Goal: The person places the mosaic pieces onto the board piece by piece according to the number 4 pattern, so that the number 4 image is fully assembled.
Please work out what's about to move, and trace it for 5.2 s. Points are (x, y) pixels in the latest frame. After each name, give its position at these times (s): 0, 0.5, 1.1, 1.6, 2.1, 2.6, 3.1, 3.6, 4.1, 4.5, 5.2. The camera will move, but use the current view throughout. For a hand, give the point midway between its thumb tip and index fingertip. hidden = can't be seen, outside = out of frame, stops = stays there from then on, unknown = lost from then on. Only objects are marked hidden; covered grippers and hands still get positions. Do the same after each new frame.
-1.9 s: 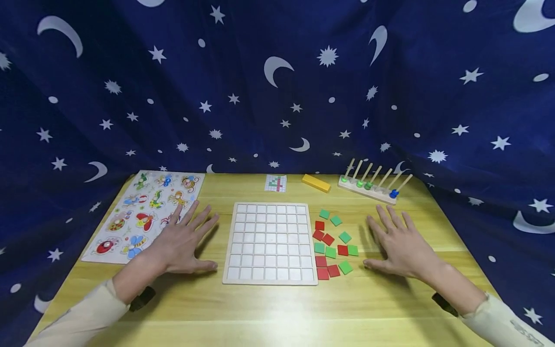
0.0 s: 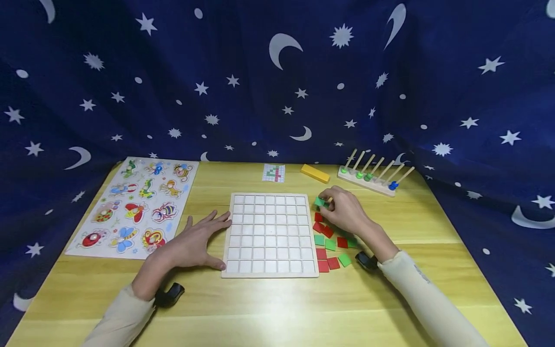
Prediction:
green square tile: (319, 202) (290, 200) (281, 200) stops
green square tile: hidden hidden hidden hidden hidden (324, 205) (311, 203) (289, 205) (273, 207) stops
right hand: (327, 205) (297, 202) (287, 201) (286, 200) (318, 198) (330, 209) (317, 205) (295, 209) (279, 211) (278, 214) (281, 208)

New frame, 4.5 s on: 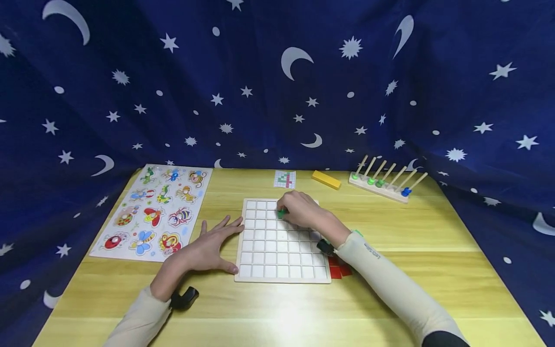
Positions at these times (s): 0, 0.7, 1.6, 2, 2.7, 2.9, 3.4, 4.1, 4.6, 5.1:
green square tile: hidden hidden hidden hidden (367, 247) (366, 242) (339, 233) (304, 226) (288, 226) (274, 223)
right hand: (289, 218) (292, 213) (340, 230) (363, 241) (373, 250) (372, 245) (344, 237) (308, 230) (292, 230) (280, 227)

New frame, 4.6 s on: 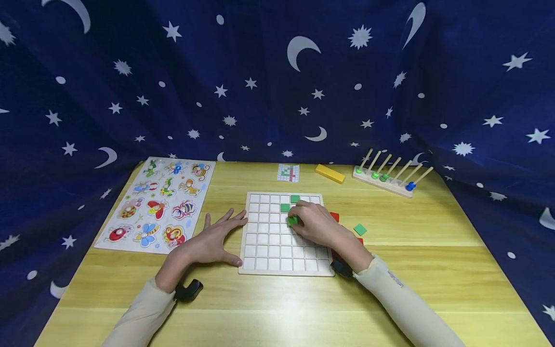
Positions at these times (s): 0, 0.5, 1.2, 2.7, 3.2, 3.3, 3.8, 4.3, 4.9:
green square tile: (292, 221) (278, 217) stops
green square tile: (346, 244) (346, 244) (346, 244) (346, 244) (346, 243) (346, 243) (335, 237) (311, 233) (287, 231)
right hand: (296, 224) (284, 221) (280, 221) (348, 242) (352, 247) (353, 247) (341, 242) (315, 238) (292, 235)

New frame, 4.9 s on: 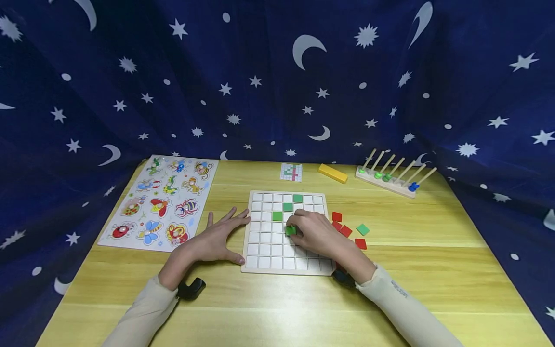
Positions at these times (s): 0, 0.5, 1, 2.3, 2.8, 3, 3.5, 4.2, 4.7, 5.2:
green square tile: (290, 230) (273, 226) (266, 226) stops
green square tile: (362, 229) (362, 229) (362, 229) (362, 229) (362, 229) (362, 229) (363, 227) (325, 230) (300, 235) (282, 236)
right hand: (295, 235) (279, 231) (271, 230) (317, 228) (353, 227) (365, 227) (370, 230) (332, 234) (306, 239) (288, 240)

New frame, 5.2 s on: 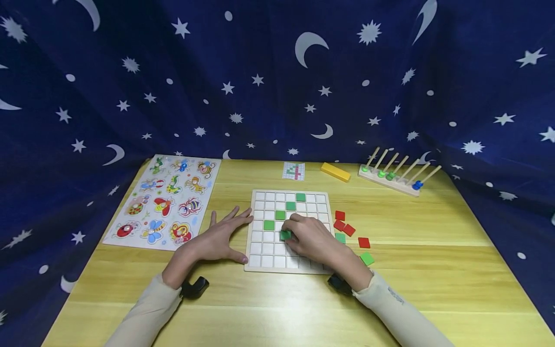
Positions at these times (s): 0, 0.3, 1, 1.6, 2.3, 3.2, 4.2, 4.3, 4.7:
green square tile: (285, 235) (277, 235) (268, 235) stops
green square tile: (367, 258) (367, 258) (367, 258) (367, 258) hidden (367, 259) (346, 251) (340, 250) (321, 246)
right hand: (290, 239) (282, 239) (273, 240) (284, 243) (339, 251) (375, 262) (354, 255) (347, 255) (328, 250)

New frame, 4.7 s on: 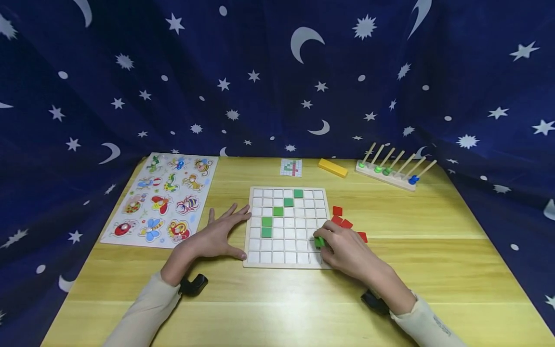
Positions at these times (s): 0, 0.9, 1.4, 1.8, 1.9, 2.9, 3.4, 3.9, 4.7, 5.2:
green square tile: (319, 242) (283, 234) (278, 232) stops
green square tile: (337, 233) (337, 233) (337, 233) (337, 233) (337, 233) (337, 232) (338, 232) (317, 228) (289, 233) (289, 233)
right hand: (326, 245) (288, 238) (283, 234) (293, 233) (298, 234) (342, 236) (343, 233) (321, 232) (293, 237) (298, 232)

